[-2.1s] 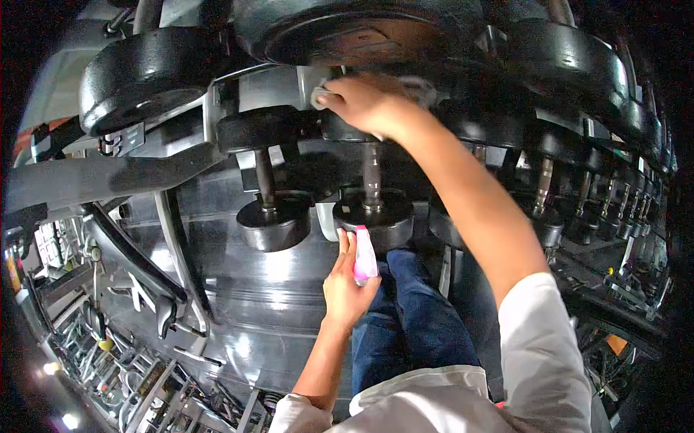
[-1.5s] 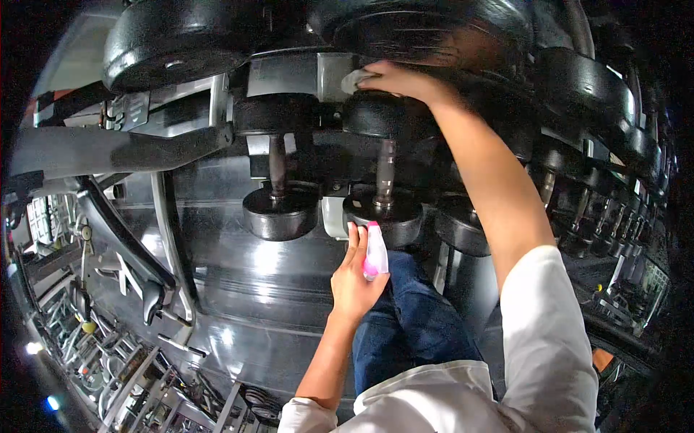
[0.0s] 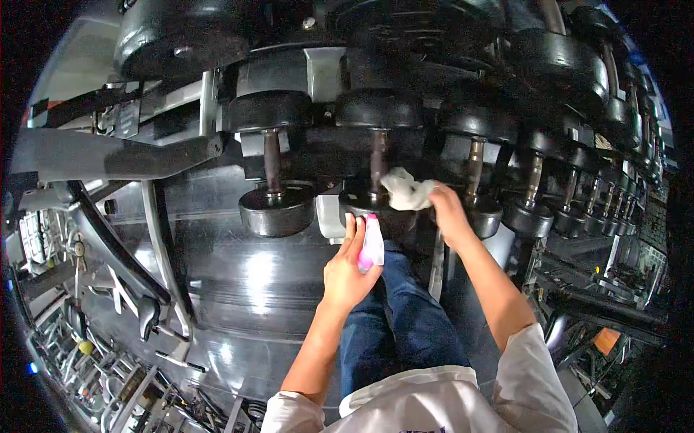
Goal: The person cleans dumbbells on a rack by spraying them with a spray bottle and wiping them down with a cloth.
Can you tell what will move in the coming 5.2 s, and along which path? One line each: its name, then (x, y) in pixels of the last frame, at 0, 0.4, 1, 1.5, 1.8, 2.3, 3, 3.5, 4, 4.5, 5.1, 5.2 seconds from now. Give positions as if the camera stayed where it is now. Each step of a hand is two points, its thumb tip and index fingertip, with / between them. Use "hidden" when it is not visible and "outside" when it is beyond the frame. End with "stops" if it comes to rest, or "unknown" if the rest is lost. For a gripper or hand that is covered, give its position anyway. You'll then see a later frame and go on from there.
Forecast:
clear spray bottle with pink and white nozzle: (370, 257) (337, 260) (322, 288) (328, 283) (345, 272) (345, 269) (329, 295) (325, 297) (331, 297) stops
light gray cleaning cloth: (409, 189) (393, 212) (330, 195) (398, 189) (394, 181) (393, 242) (399, 251) (359, 220) (357, 205) (327, 206) (333, 172) (323, 188)
left hand: (375, 259)/(355, 217) (352, 265)/(347, 245) (333, 285)/(328, 282) (339, 277)/(332, 250) (358, 270)/(349, 240) (355, 268)/(347, 235) (343, 294)/(330, 257) (339, 298)/(327, 262) (343, 301)/(338, 270) (346, 301)/(341, 274) stops
right hand: (428, 190)/(417, 186) (370, 256)/(363, 240) (321, 183)/(335, 184) (399, 179)/(405, 177) (400, 173)/(403, 166) (403, 226)/(408, 216) (424, 236)/(418, 229) (350, 228)/(336, 203) (348, 231)/(341, 209) (325, 173)/(324, 165) (343, 176)/(337, 159) (333, 186)/(335, 174)

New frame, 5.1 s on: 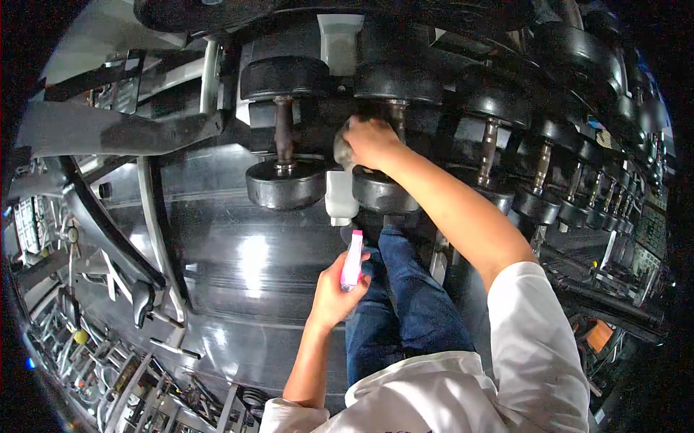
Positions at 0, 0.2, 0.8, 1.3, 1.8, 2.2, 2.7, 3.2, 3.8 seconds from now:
clear spray bottle with pink and white nozzle: (351, 275) (346, 275) (356, 249) (443, 227) (454, 214) (488, 186) (499, 194) (473, 258) (470, 254)
light gray cleaning cloth: (346, 146) (335, 161) (431, 251) (465, 269) (496, 244) (503, 242) (494, 257) (488, 278) (487, 285)
left hand: (367, 276)/(361, 250) (363, 275)/(355, 248) (375, 239)/(365, 221) (460, 229)/(453, 207) (470, 213)/(460, 191) (498, 185)/(494, 164) (508, 195)/(502, 173) (485, 258)/(475, 247) (480, 256)/(476, 238)
right hand: (356, 150)/(351, 133) (347, 159)/(348, 147) (443, 245)/(426, 236) (500, 271)/(452, 265) (518, 233)/(494, 226) (513, 236)/(494, 245) (502, 255)/(488, 265) (494, 274)/(484, 280) (491, 277)/(480, 286)

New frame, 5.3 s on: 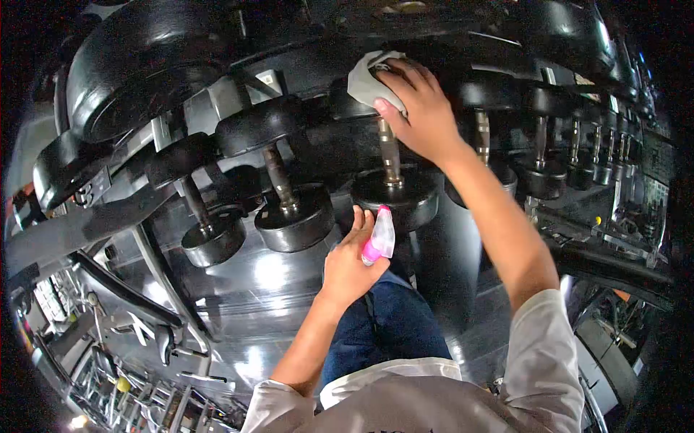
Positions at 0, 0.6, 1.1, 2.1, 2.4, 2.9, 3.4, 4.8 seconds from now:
clear spray bottle with pink and white nozzle: (377, 247) (375, 247) (374, 247) (379, 247) (381, 247) (383, 246) (383, 246) (316, 283)
light gray cleaning cloth: (376, 82) (424, 125) (419, 131) (372, 167) (402, 75) (318, 79) (355, 55) (387, 169)
left hand: (380, 256)/(368, 210) (381, 255)/(371, 210) (379, 254)/(368, 207) (379, 257)/(369, 210) (379, 258)/(369, 209) (382, 256)/(368, 209) (380, 255)/(367, 209) (337, 278)/(327, 238)
right hand: (376, 100)/(378, 73) (434, 115)/(437, 107) (421, 114)/(426, 107) (396, 146)/(392, 137) (391, 92)/(399, 60) (314, 86)/(322, 67) (356, 55)/(353, 25) (347, 197)/(346, 187)

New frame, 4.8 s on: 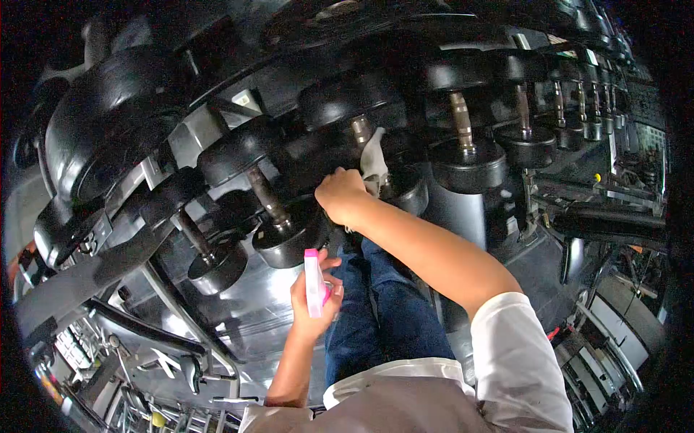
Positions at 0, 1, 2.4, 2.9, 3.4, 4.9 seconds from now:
clear spray bottle with pink and white nozzle: (318, 293) (347, 285) (374, 261) (364, 261) (373, 262) (333, 404)
light gray cleaning cloth: (371, 169) (392, 163) (453, 210) (352, 150) (349, 155) (400, 409)
left hand: (337, 285)/(321, 249) (365, 285)/(354, 247) (386, 259)/(376, 232) (377, 267)/(361, 229) (379, 270)/(370, 230) (350, 411)/(345, 385)
right hand: (336, 204)/(334, 194) (392, 154)/(394, 152) (477, 196)/(460, 184) (362, 163)/(355, 134) (376, 163)/(361, 157) (422, 411)/(401, 405)

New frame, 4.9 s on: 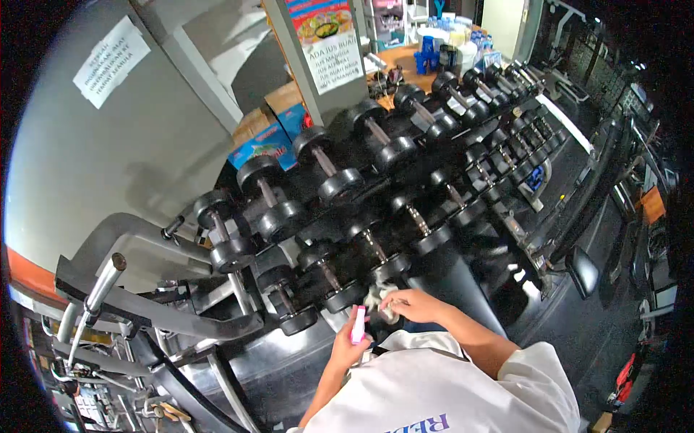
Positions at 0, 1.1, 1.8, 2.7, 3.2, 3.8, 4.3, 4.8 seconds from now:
clear spray bottle with pink and white nozzle: (358, 330) (398, 339) (488, 323) (465, 351) (435, 353) (417, 339) (391, 324) (332, 318)
light gray cleaning cloth: (382, 302) (417, 315) (508, 297) (480, 308) (484, 316) (434, 302) (417, 289) (465, 244)
left hand: (368, 335)/(363, 315) (415, 346)/(415, 331) (489, 327)/(488, 310) (478, 351)/(473, 323) (451, 343)/(440, 319) (435, 335)/(428, 312) (409, 329)/(409, 304) (312, 288)/(329, 283)
right hand: (394, 304)/(384, 304) (438, 303)/(437, 297) (501, 282)/(504, 278) (480, 329)/(468, 314) (498, 314)/(480, 309) (453, 299)/(443, 298) (420, 281)/(413, 278) (464, 239)/(471, 226)

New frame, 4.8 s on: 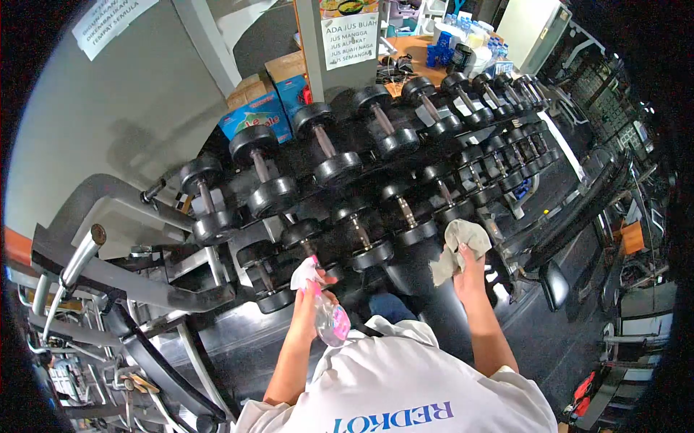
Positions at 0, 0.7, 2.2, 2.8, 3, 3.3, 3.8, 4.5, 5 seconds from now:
clear spray bottle with pink and white nozzle: (324, 306) (345, 211) (384, 146) (393, 162) (385, 164) (376, 172) (369, 185) (376, 185) (382, 190)
light gray cleaning cloth: (459, 248) (417, 170) (445, 145) (449, 144) (437, 133) (383, 143) (417, 130) (416, 154) (395, 166)
left hand: (307, 275)/(323, 270) (341, 182)/(357, 192) (393, 137)/(389, 140) (401, 156)/(398, 158) (394, 158)/(391, 159) (383, 164)/(379, 164) (377, 175)/(371, 177) (385, 179)/(380, 177) (390, 186)/(387, 183)
right hand: (460, 243)/(466, 231) (418, 162)/(420, 157) (444, 140)/(446, 139) (449, 141)/(453, 136) (435, 136)/(440, 128) (377, 160)/(371, 153) (419, 137)/(418, 127) (421, 147)/(419, 147) (404, 155)/(400, 154)

